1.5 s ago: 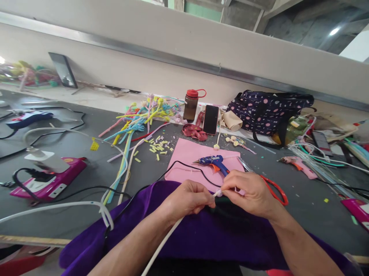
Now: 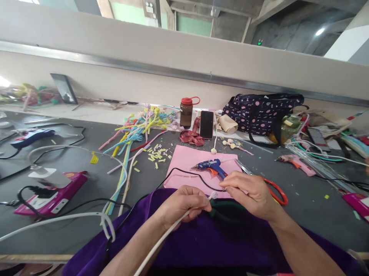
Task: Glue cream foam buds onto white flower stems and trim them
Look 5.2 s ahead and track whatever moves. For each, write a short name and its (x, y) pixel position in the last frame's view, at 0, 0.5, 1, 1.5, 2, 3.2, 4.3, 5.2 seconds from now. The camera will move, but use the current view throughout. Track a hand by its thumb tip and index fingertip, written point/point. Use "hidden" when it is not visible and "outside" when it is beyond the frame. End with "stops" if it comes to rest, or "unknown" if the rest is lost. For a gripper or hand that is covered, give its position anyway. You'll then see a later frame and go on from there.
white flower stem with pale bud: (173, 228) (171, 228) (171, 229) (176, 226) (187, 223) (181, 217) (176, 225) (173, 184)
left hand: (208, 200)/(211, 210) (209, 202)/(211, 214) (209, 201)/(211, 215) (207, 191)/(209, 203) (205, 189)/(208, 198) (188, 172)/(193, 179) (188, 178)/(198, 187) (173, 174)/(183, 182)
right hand: (230, 189)/(219, 189) (225, 194)/(214, 190) (224, 199)/(211, 194) (225, 181)/(218, 173) (211, 197)/(209, 192) (214, 173)/(219, 173) (220, 175)/(223, 174) (160, 148)/(160, 144)

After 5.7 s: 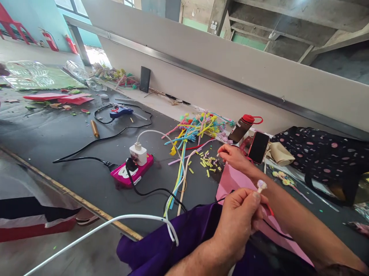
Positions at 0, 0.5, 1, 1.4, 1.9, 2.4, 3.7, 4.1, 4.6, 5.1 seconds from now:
white flower stem with pale bud: (255, 201) (247, 255) (233, 226) (229, 215) (230, 215) (227, 212) (226, 212) (230, 213) (228, 211) (230, 209)
left hand: (260, 192)/(267, 203) (267, 197)/(269, 205) (243, 178)/(245, 181) (226, 170)/(226, 170) (229, 170)/(229, 170) (223, 168)/(222, 168) (222, 167)/(220, 167) (228, 170)/(228, 169) (224, 167)/(224, 167) (227, 166)/(226, 166)
right hand: (221, 154)/(218, 154) (233, 168)/(228, 166) (230, 169)/(230, 170) (238, 167)/(235, 168) (235, 167)/(234, 168) (232, 161)/(230, 161) (227, 163)/(227, 164) (233, 168)/(231, 169) (253, 146)/(250, 147) (238, 168)/(234, 168)

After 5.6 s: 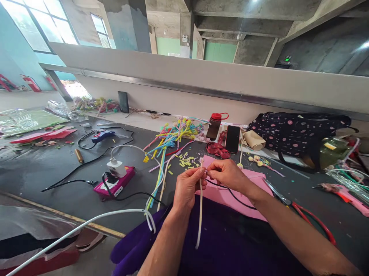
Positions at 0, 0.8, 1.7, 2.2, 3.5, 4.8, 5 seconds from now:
white flower stem with pale bud: (201, 204) (206, 206) (240, 213) (232, 215) (229, 212) (229, 215) (230, 215)
left hand: (205, 169)/(206, 171) (211, 173)/(211, 180) (262, 183)/(256, 191) (250, 181)/(246, 189) (246, 178)/(244, 184) (247, 180)/(245, 187) (248, 182)/(245, 189)
right hand: (209, 173)/(207, 177) (214, 176)/(214, 178) (261, 185)/(259, 188) (251, 184)/(251, 188) (251, 184)/(251, 187) (250, 185)/(250, 189) (250, 186)/(249, 191)

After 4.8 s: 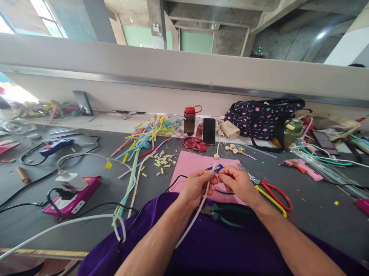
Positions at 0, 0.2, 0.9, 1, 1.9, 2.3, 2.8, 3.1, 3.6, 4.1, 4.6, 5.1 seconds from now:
white flower stem with pale bud: (199, 209) (200, 209) (195, 205) (195, 205) (194, 202) stops
blue hot glue gun: (217, 169) (217, 169) (217, 169) (217, 169) (245, 147) (243, 160) (240, 162) (240, 162) (239, 162) (239, 162) (237, 164) (240, 161)
left hand: (215, 172)/(215, 178) (217, 173)/(215, 180) (209, 166)/(208, 175) (208, 165)/(206, 174) (202, 164)/(202, 172) (202, 164)/(204, 171) (202, 164)/(203, 171) (203, 164)/(203, 172) (204, 164)/(204, 172) (204, 165)/(204, 172) (203, 164)/(202, 172) (203, 167)/(203, 172)
right hand: (219, 176)/(220, 180) (219, 177)/(219, 181) (233, 163)/(229, 169) (232, 167)/(234, 173) (242, 171)/(241, 159) (251, 178)/(240, 171) (243, 181)/(236, 173) (244, 181)/(237, 176) (242, 180)/(237, 176) (242, 180)/(236, 173) (240, 181)/(234, 177) (245, 177)/(238, 174)

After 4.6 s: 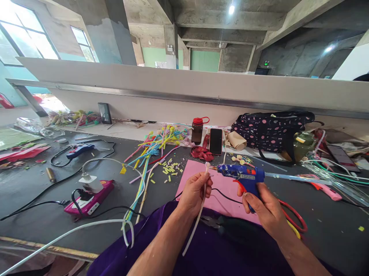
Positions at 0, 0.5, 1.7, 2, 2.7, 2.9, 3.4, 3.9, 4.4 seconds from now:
white flower stem with pale bud: (200, 211) (200, 212) (199, 212) (193, 204) (194, 203) (195, 204) (204, 215) (212, 218) (213, 218)
blue hot glue gun: (244, 175) (246, 173) (253, 168) (232, 179) (234, 173) (231, 176) (222, 178) stops
left hand: (210, 173)/(209, 181) (211, 177)/(211, 181) (209, 175)/(208, 181) (196, 167)/(196, 172) (200, 169)/(200, 176) (201, 169)/(200, 176) (213, 179)/(214, 186) (223, 186)/(223, 196) (225, 188)/(224, 198)
right hand: (248, 193)/(241, 188) (252, 189)/(246, 185) (255, 185)/(249, 178) (235, 188)/(234, 173) (238, 181)/(233, 182) (237, 180)/(232, 186) (233, 182)/(232, 176) (230, 196)/(228, 193) (233, 195)/(229, 195)

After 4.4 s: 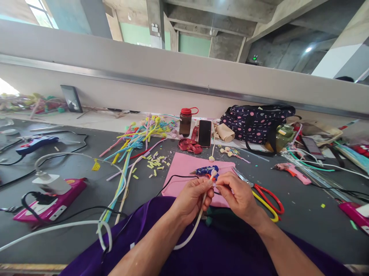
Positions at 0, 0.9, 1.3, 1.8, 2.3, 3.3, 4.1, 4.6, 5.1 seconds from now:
white flower stem with pale bud: (201, 212) (198, 217) (197, 218) (197, 218) (197, 218) (196, 218) (195, 219) (195, 219) (201, 215)
left hand: (213, 181)/(212, 191) (216, 189)/(218, 198) (217, 190)/(218, 198) (217, 190)/(218, 198) (218, 190)/(218, 199) (216, 193)/(217, 202) (216, 194)/(218, 204) (217, 193)/(219, 203) (214, 185)/(217, 193)
right hand: (221, 187)/(217, 188) (229, 179)/(229, 183) (227, 181)/(225, 185) (226, 182)/(225, 186) (226, 182)/(223, 187) (224, 198)/(217, 182) (223, 196)/(217, 187) (222, 196)/(217, 188) (230, 194)/(221, 168)

